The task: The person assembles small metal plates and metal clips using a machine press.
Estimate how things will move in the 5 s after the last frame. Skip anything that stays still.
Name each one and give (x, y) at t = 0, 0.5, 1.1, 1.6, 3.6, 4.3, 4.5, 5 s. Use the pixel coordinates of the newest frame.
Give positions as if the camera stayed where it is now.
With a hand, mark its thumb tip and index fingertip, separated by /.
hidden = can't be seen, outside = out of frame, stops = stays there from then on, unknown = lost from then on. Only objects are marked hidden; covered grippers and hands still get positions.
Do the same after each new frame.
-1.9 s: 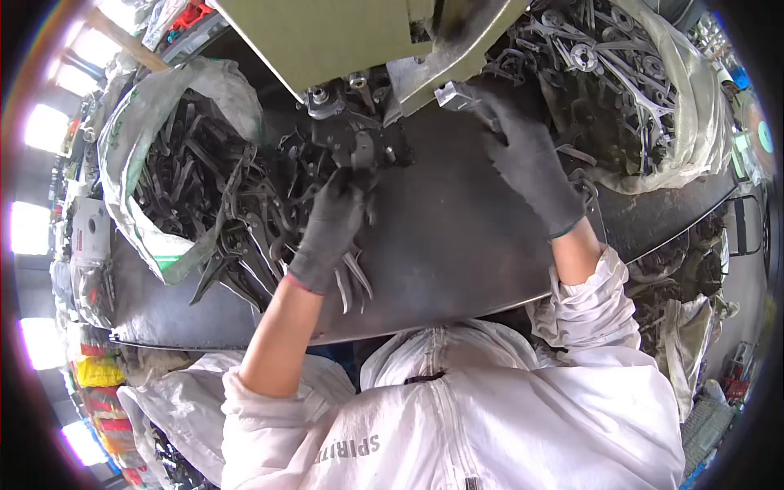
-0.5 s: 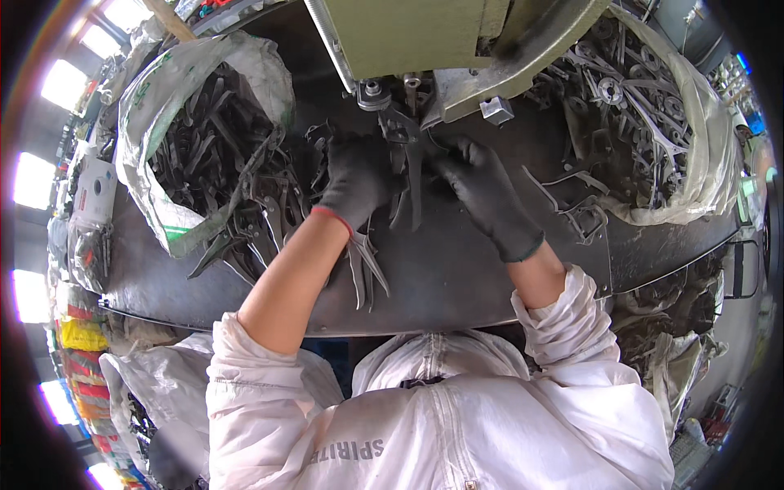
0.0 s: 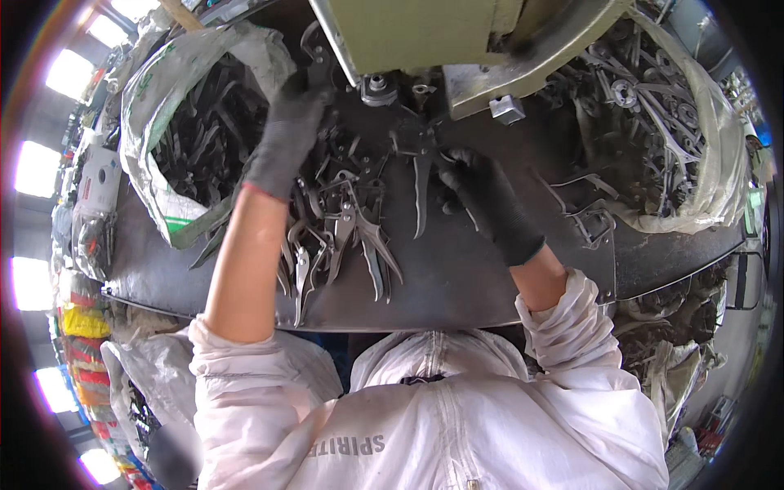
bunch of metal pliers: (325, 220) (325, 220) (305, 206) (315, 190) hidden hidden hidden hidden
metal plier handle: (421, 186) (396, 185) (377, 217) hidden hidden hidden hidden hidden
metal plier body: (429, 145) (422, 141) (398, 188) hidden hidden hidden hidden hidden
left hand: (319, 94)/(309, 84) (298, 297)/(278, 279) (277, 289)/(258, 271) (239, 236)/(247, 221) (165, 472)/(155, 474) (213, 162)/(217, 145) (196, 185)/(206, 162) (204, 180)/(208, 156)
right hand: (437, 170)/(429, 168) (435, 165)/(429, 156) (386, 231)/(406, 173) (345, 166)/(351, 136) (193, 369)/(192, 357) (524, 240)/(530, 205) (549, 216)/(563, 181) (574, 191)/(572, 183)

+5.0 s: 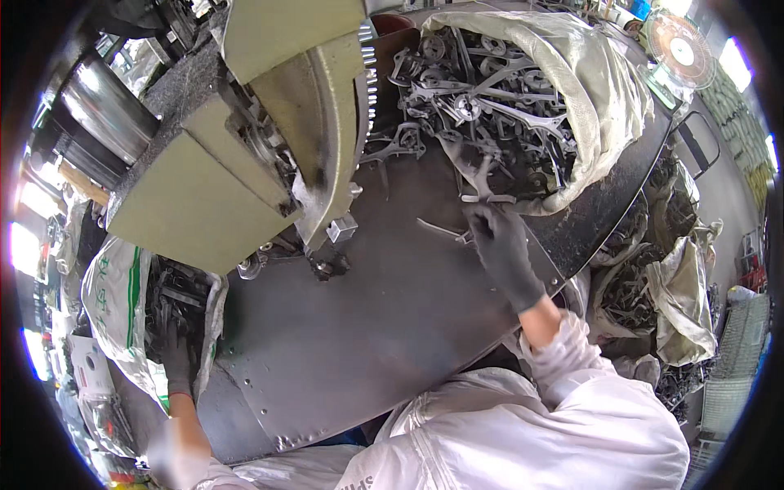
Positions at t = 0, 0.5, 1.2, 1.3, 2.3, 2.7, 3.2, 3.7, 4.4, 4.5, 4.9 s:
metal plier handle: hidden (256, 284) (294, 273) (300, 271) (298, 288) (333, 312) (320, 370) stops
metal plier body: (486, 198) (401, 189) (342, 246) (339, 246) (312, 257) (336, 273) (333, 307) (330, 346) stops
metal plier handle: hidden (272, 288) (250, 280) (250, 280) (248, 266) (281, 310) (301, 295) (268, 282) (303, 274) (306, 269) (314, 302)
metal plier body: hidden hidden hidden hidden (439, 202) (439, 202) (439, 202) (466, 201) (331, 248) (329, 249) (336, 250)
left hand: (181, 342)/(174, 320) (256, 276)/(250, 267) (302, 277)/(313, 284) (303, 276)/(315, 280) (253, 274)/(247, 269) (291, 321)/(284, 313) (314, 307)/(309, 304) (283, 285)/(273, 281) (308, 275)/(319, 268) (313, 275)/(319, 264) (264, 290)/(260, 282)
right hand: (473, 218)/(468, 212) (414, 201)/(413, 177) (352, 237)/(343, 226) (348, 239)/(340, 228) (337, 261)/(329, 253) (347, 270)/(343, 263) (440, 223)/(447, 200) (497, 201)/(501, 195) (342, 253)/(335, 250) (337, 260)/(332, 255) (350, 262)/(342, 254)

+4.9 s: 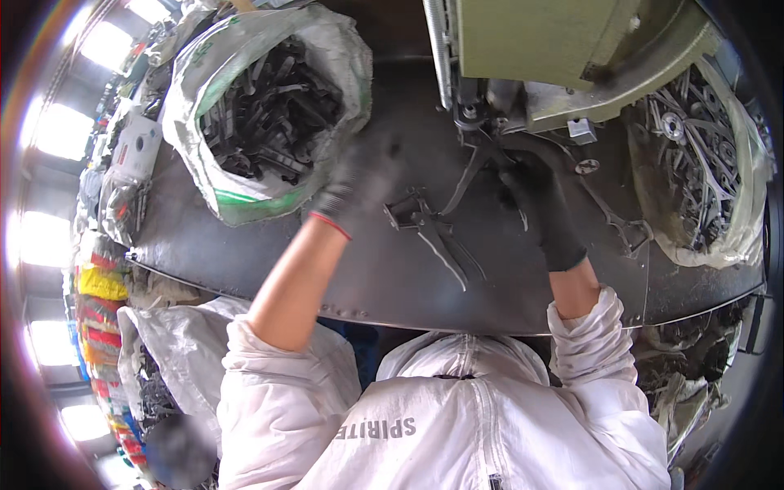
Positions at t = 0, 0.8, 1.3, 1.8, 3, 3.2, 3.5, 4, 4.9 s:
metal plier handle: (463, 184) (481, 197) (467, 208) (448, 223) stops
metal plier body: (496, 153) (494, 162) (418, 221) stops
metal plier handle: hidden (263, 135) (451, 172) (474, 147) (475, 200) (467, 191) hidden hidden (370, 228)
metal plier body: (557, 147) (557, 147) (531, 146) (504, 145) (494, 164) (491, 164) (462, 182) (413, 212) (413, 212)
metal plier handle: hidden hidden hidden hidden hidden (276, 129) (496, 194) (444, 154) (454, 185)
metal plier body: (615, 220) (615, 220) (615, 220) (615, 220) (615, 220) (615, 220) (615, 220) (584, 152) (493, 156)
left hand: (393, 147)/(391, 138) (277, 153)/(270, 145) (458, 201)/(447, 195) (461, 162)/(471, 163) (274, 166)/(280, 144) (288, 152)/(290, 133) (473, 200)/(472, 177) (446, 164)/(447, 170) (310, 149)/(316, 136)
right hand: (504, 172)/(496, 161) (500, 182)/(496, 165) (522, 137)/(527, 137) (518, 162)/(508, 145) (507, 188)/(499, 168) (501, 189)/(496, 166) (528, 200)/(532, 174) (557, 189)/(555, 172) (504, 172)/(497, 157)

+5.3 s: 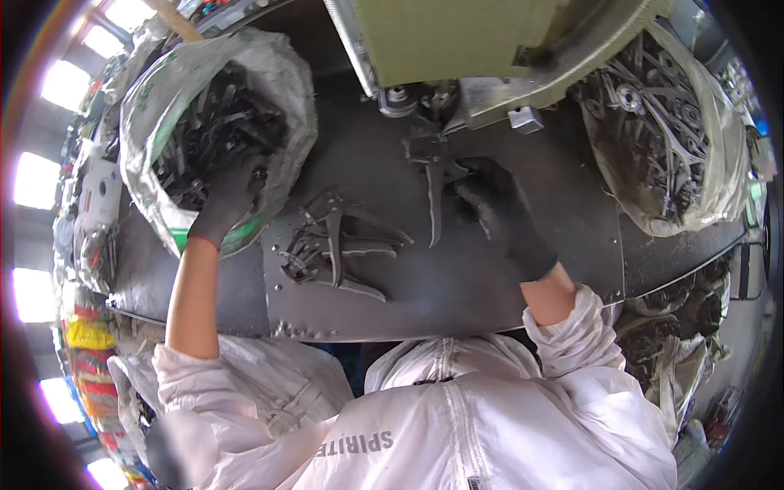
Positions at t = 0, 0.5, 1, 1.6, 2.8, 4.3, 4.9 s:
metal plier handle: (435, 202) hidden hidden hidden (351, 244) stops
metal plier body: (451, 168) (459, 220) hidden hidden (378, 226) hidden hidden
metal plier handle: (255, 175) (447, 179) (383, 171) (422, 149) (435, 205) hidden (362, 239)
metal plier body: hidden hidden hidden (461, 149) (450, 168) hidden (380, 229)
metal plier handle: hidden hidden hidden hidden (230, 158) (412, 160) (422, 188)
left hand: (258, 180)/(264, 159) (441, 200)/(443, 162) (374, 193)/(382, 175) (412, 158)/(422, 157) (237, 166)/(227, 156) (408, 174)/(413, 162) (240, 192)/(236, 170)
right hand: (464, 184)/(459, 162) (449, 177)/(444, 160) (536, 108)/(537, 92) (477, 157)/(468, 139) (462, 184)/(456, 166) (452, 169)/(444, 149) (466, 170)/(457, 158)

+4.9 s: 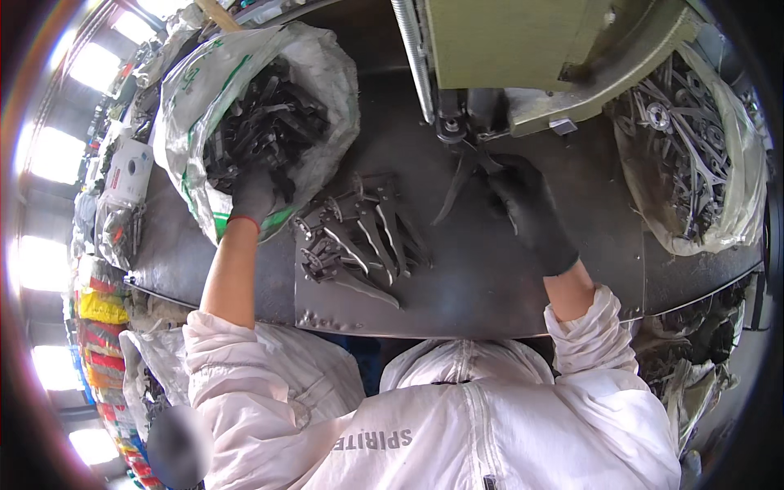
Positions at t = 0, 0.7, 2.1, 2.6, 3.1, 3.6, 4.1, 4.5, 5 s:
metal plier handle: (453, 190) (443, 203) hidden hidden hidden hidden hidden (394, 220) (394, 220)
metal plier body: (486, 162) (482, 169) hidden hidden hidden hidden hidden (405, 215) (405, 215)
metal plier handle: hidden (298, 179) (395, 165) (415, 158) (461, 148) (464, 158) (450, 174) (446, 177) (483, 221)
metal plier body: hidden hidden (483, 119) (493, 147) (486, 147) (496, 154) (481, 169) (485, 149) (493, 184)
left hand: (271, 183)/(269, 161) (302, 185)/(295, 163) (388, 179)/(371, 174) (416, 175)/(405, 173) (439, 169)/(445, 160) (457, 175)/(461, 166) (450, 192)/(450, 182) (357, 151)/(353, 141) (309, 176)/(314, 167)
right hand: (496, 175)/(487, 164) (479, 187)/(475, 168) (494, 163)/(498, 140) (496, 174)/(492, 158) (493, 155)/(483, 145) (506, 168)/(498, 151) (485, 183)/(485, 165) (496, 165)/(490, 150) (499, 195)/(491, 179)

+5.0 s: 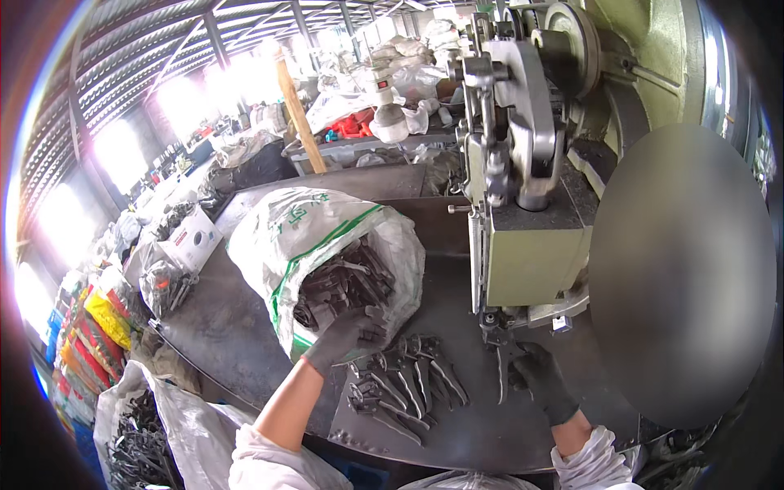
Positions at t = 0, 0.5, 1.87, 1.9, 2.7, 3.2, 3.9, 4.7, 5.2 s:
metal plier handle: (503, 374) hidden (461, 371) stops
metal plier body: (514, 349) hidden (440, 370) (440, 370) (440, 370) (440, 370) (440, 370) (440, 370) hidden
metal plier handle: (371, 318) (498, 351) (484, 353) (483, 353) (478, 359) hidden hidden hidden hidden
metal plier handle: hidden hidden hidden hidden (405, 310) (465, 344) (495, 325) (490, 362) (465, 349)
metal plier body: hidden hidden hidden hidden hidden hidden (515, 325) (508, 332) (491, 329)
left hand: (372, 322)/(376, 316) (483, 373)/(489, 365) (428, 303)/(425, 297) (411, 301)/(407, 295) (400, 318)/(391, 306) (472, 354)/(477, 343) (492, 340)/(499, 333) (343, 289)/(338, 279) (356, 325)/(362, 317)
right hand: (518, 358)/(513, 345) (500, 337)/(502, 321) (513, 335)/(507, 325) (514, 335)/(508, 326) (505, 346)/(500, 341) (521, 308)/(523, 299) (516, 333)/(509, 324) (516, 336)/(513, 330) (498, 341)/(492, 336)

